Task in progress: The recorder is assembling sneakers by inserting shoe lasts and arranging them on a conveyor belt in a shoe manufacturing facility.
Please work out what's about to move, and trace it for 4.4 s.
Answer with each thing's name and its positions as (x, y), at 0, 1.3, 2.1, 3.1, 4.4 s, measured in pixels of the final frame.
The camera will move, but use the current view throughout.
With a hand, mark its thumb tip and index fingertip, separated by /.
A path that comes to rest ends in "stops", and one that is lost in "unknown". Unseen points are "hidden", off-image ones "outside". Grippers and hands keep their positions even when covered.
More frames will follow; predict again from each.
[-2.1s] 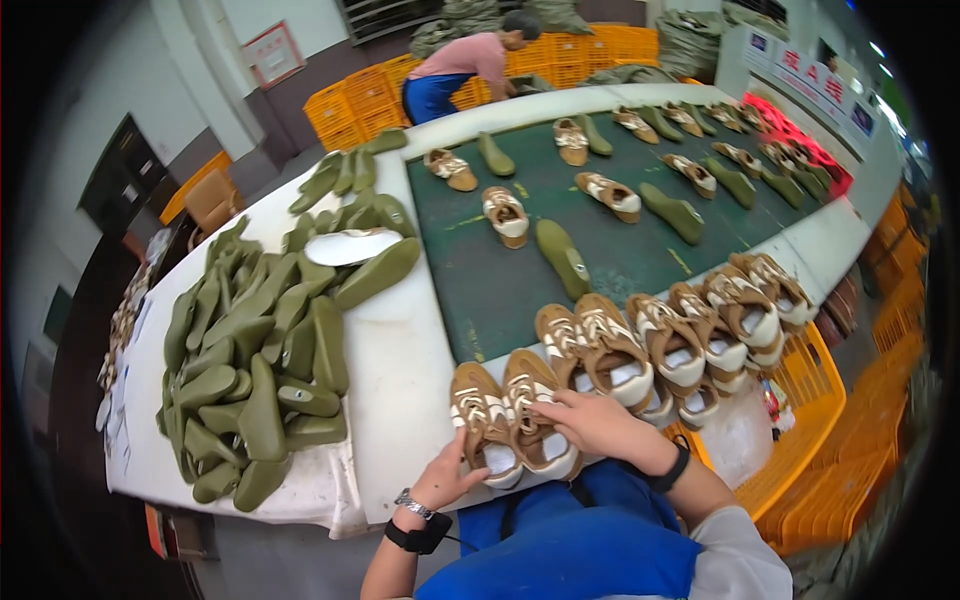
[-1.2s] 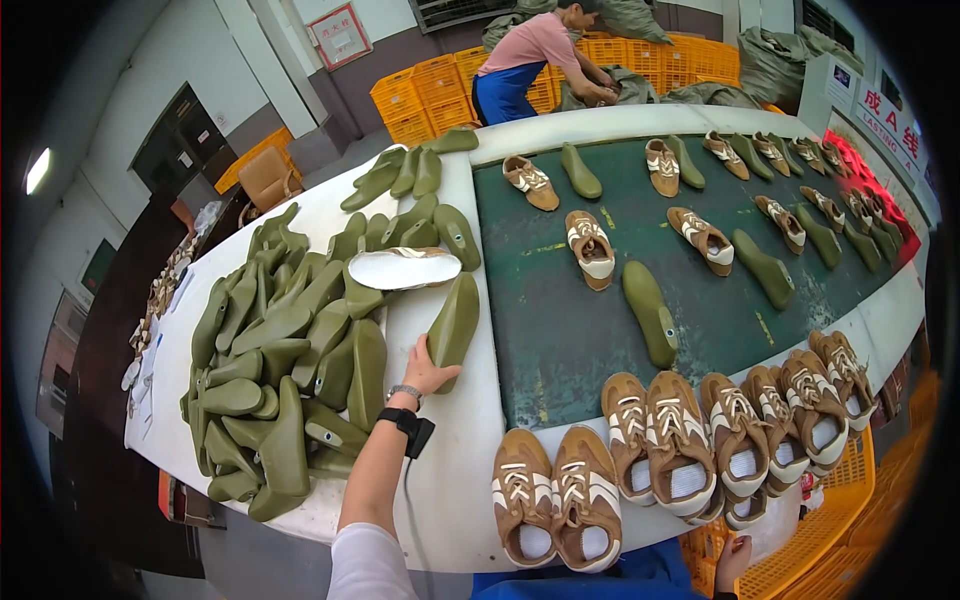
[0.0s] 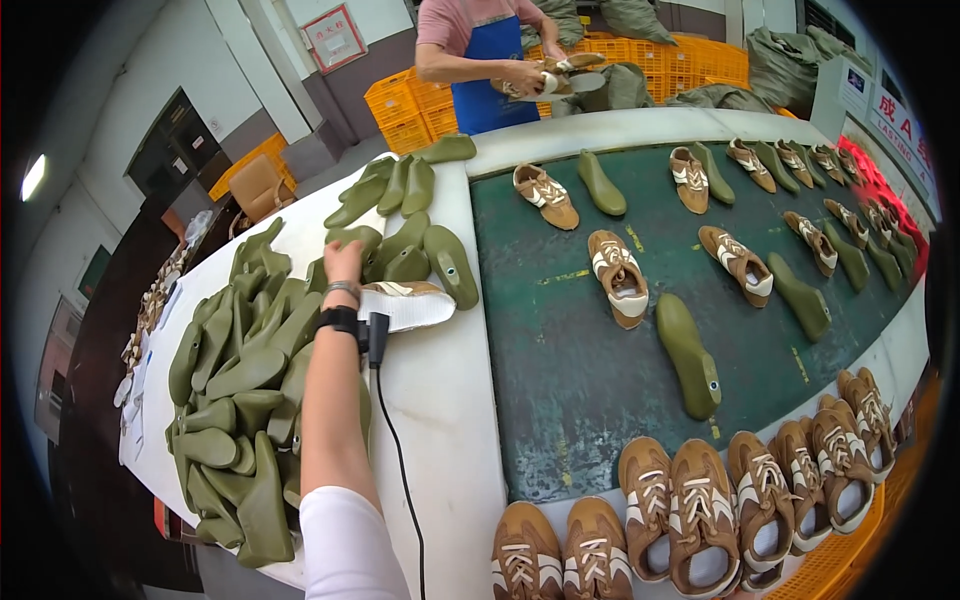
green shoe last: (353, 243) (609, 407) (589, 449) stops
brown and white sneaker: (402, 306) (402, 306) (416, 344) outside outside
left hand: (374, 238)/(359, 235) (551, 420)/(544, 386) (440, 363)/(455, 327) outside outside
right hand: (732, 586)/(736, 588) (718, 591)/(731, 589) (730, 583)/(740, 578) outside outside

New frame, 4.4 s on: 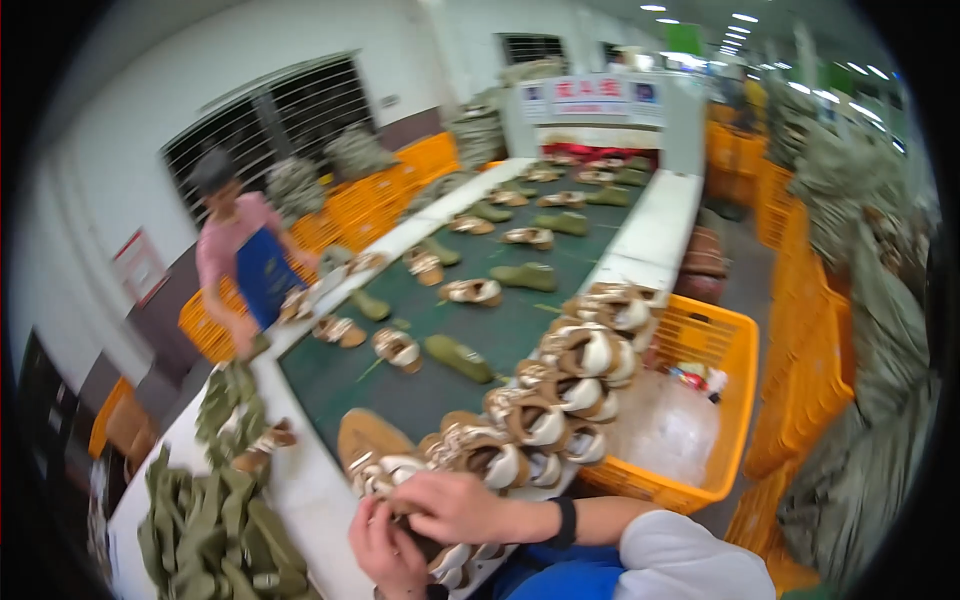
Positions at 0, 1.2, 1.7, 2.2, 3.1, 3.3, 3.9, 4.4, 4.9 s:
brown and white sneaker: (398, 487) (397, 543) (401, 537) (477, 470) (449, 400) (322, 379) (435, 462) (408, 459) (350, 398)
brown and white sneaker: (266, 447) (266, 447) (266, 447) (266, 447) (325, 455) (332, 462) (370, 539) (372, 546) (351, 527)
brown and white sneaker: hidden hidden hidden (230, 390) (295, 438) (300, 450) (329, 526) (330, 540) (323, 531)
left hand: (389, 529)/(383, 510) (407, 556)/(403, 551) (396, 538)/(392, 543) (371, 453)/(345, 429) (329, 469)/(303, 446) (331, 473)/(308, 458) (367, 547)/(340, 529) (375, 552)/(339, 546) (372, 543)/(326, 525)
right hand: (409, 516)/(394, 501) (420, 552)/(398, 543) (430, 564)/(411, 544) (522, 513)/(513, 486) (476, 445)/(478, 410) (339, 399)/(332, 375) (444, 482)/(437, 460) (410, 475)/(406, 453) (344, 412)/(343, 396)

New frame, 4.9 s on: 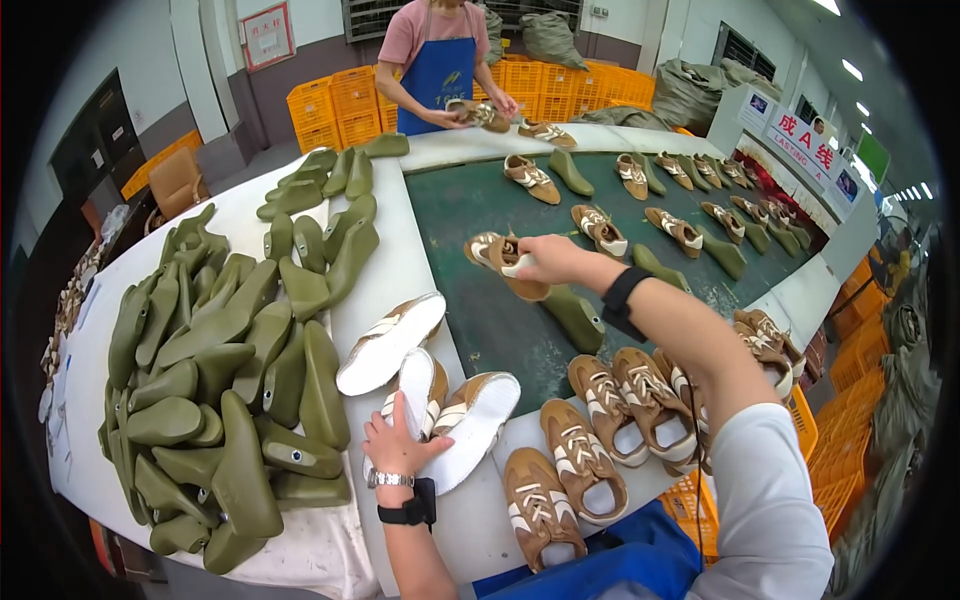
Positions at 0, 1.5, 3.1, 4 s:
green shoe last: (571, 315) (552, 304) (593, 298) (593, 298)
brown and white sneaker: (468, 430) (467, 431) (752, 366) (705, 362)
brown and white sneaker: (408, 412) (410, 406) (398, 395) (615, 487)
brown and white sneaker: (390, 343) (390, 343) (439, 352) (637, 427)
left hand: (449, 446)/(397, 396) (448, 447)/(396, 399) (408, 386)/(397, 364) (567, 417)/(606, 396)
right hand: (519, 279)/(521, 259) (548, 315)/(556, 300) (781, 395)/(787, 355) (702, 423)/(705, 400)

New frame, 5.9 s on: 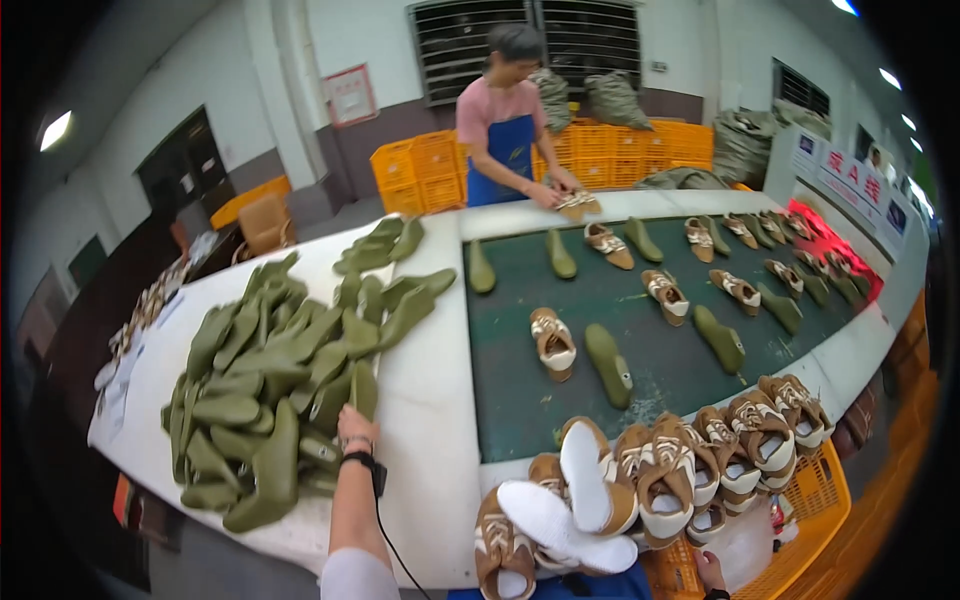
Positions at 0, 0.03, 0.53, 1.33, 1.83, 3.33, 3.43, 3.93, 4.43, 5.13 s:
brown and white sneaker: (562, 528) (562, 528) (562, 528) (562, 528) (562, 528) (543, 517) (538, 514) (532, 511) (540, 513) (548, 500)
green shoe last: (362, 394) (369, 388) (417, 392) (488, 381) (523, 390) (512, 441) stops
left hand: (377, 424)/(347, 409) (381, 424)/(351, 406) (413, 416)/(393, 385) (475, 393)/(469, 365) (513, 399)/(498, 369) (535, 575)/(516, 513) (538, 577)/(511, 505) (513, 539)/(483, 496) (509, 543)/(503, 526) (515, 552)/(530, 545)
right hand: (695, 554)/(703, 553) (690, 554)/(700, 554) (684, 556)/(687, 560) (680, 557)/(685, 560) (684, 557)/(686, 559) (604, 556)/(608, 523) (596, 548)/(600, 511) (560, 537)/(551, 518) (564, 551)/(537, 544) (587, 531)/(594, 532)

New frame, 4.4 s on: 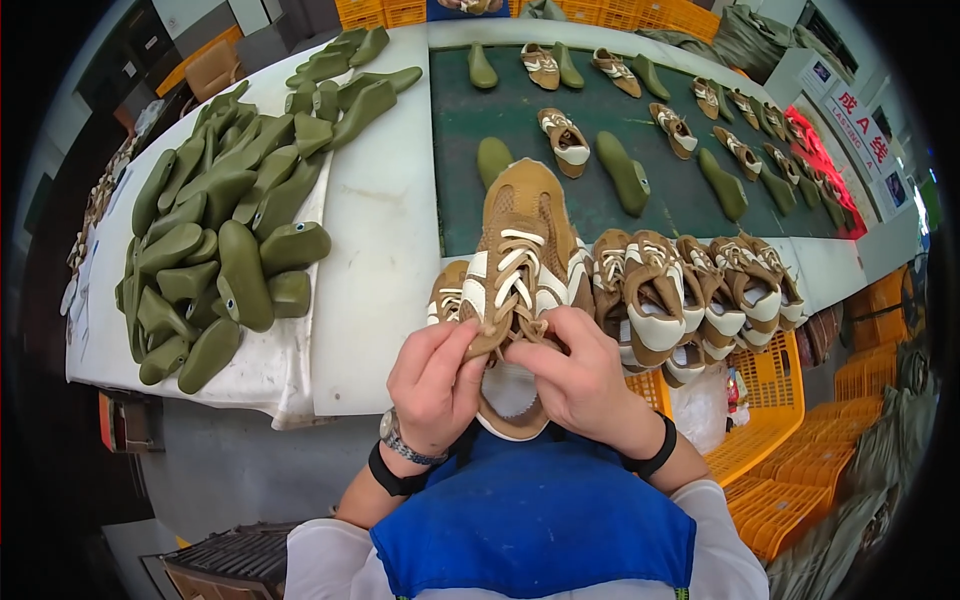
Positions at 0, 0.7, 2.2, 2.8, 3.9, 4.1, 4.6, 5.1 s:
brown and white sneaker: (518, 297) (526, 276) (469, 144) (516, 124) stops
green shoe last: (363, 112) (363, 112) (363, 112) (376, 154) (408, 183) (396, 167) (394, 146) (394, 141)
green shoe last: (384, 82) (384, 82) (384, 82) (384, 82) (384, 82) (384, 82) (384, 126) (385, 121)
green shoe last: hidden hidden hidden hidden (379, 89) (379, 89) (379, 89) (395, 77)
left hand: (477, 346)/(469, 319) (485, 359)/(504, 347) (465, 186)/(448, 162) (424, 175)/(421, 144) (392, 209)/(408, 207) (384, 192)/(392, 171) (383, 143)/(356, 121) (383, 133)/(357, 120)
right hand: (544, 360)/(512, 347) (573, 332)/(585, 329) (645, 409)/(656, 411) (646, 407)/(655, 418) (644, 415)/(652, 421) (646, 414)/(655, 420) (661, 415)/(662, 416) (645, 389)/(654, 391)

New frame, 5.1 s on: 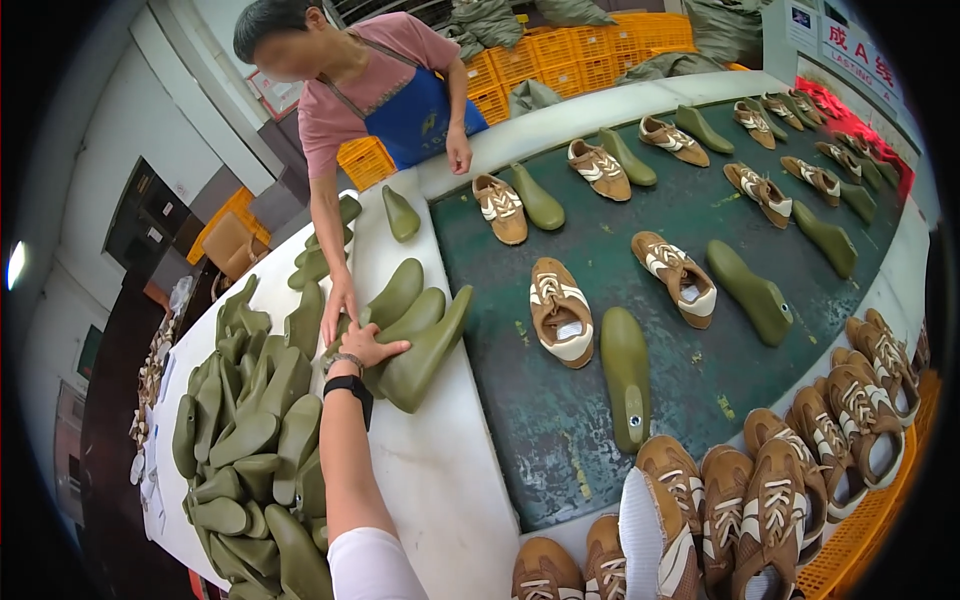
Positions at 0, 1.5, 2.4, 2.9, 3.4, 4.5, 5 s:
green shoe last: (626, 378) (626, 378) (626, 378) (681, 371) (707, 369) (712, 382) (712, 382)
green shoe last: (426, 354) (531, 384) (518, 422) (518, 422) (518, 422) (533, 427) (547, 467)
green shoe last: (408, 324) (412, 489) stops
green shoe last: (390, 297) (405, 500) stops
left hand: (409, 354)/(375, 334) (532, 397)/(515, 364) (525, 446)/(511, 414) (605, 389)/(649, 362) (662, 392)/(678, 353) (550, 450)/(529, 407) outside
right hand: (764, 508)/(774, 503) (765, 554)/(772, 553) (768, 543)/(778, 536) (760, 552)/(770, 548) (758, 552)/(768, 550) (766, 545)/(776, 538) (758, 552)/(773, 538)

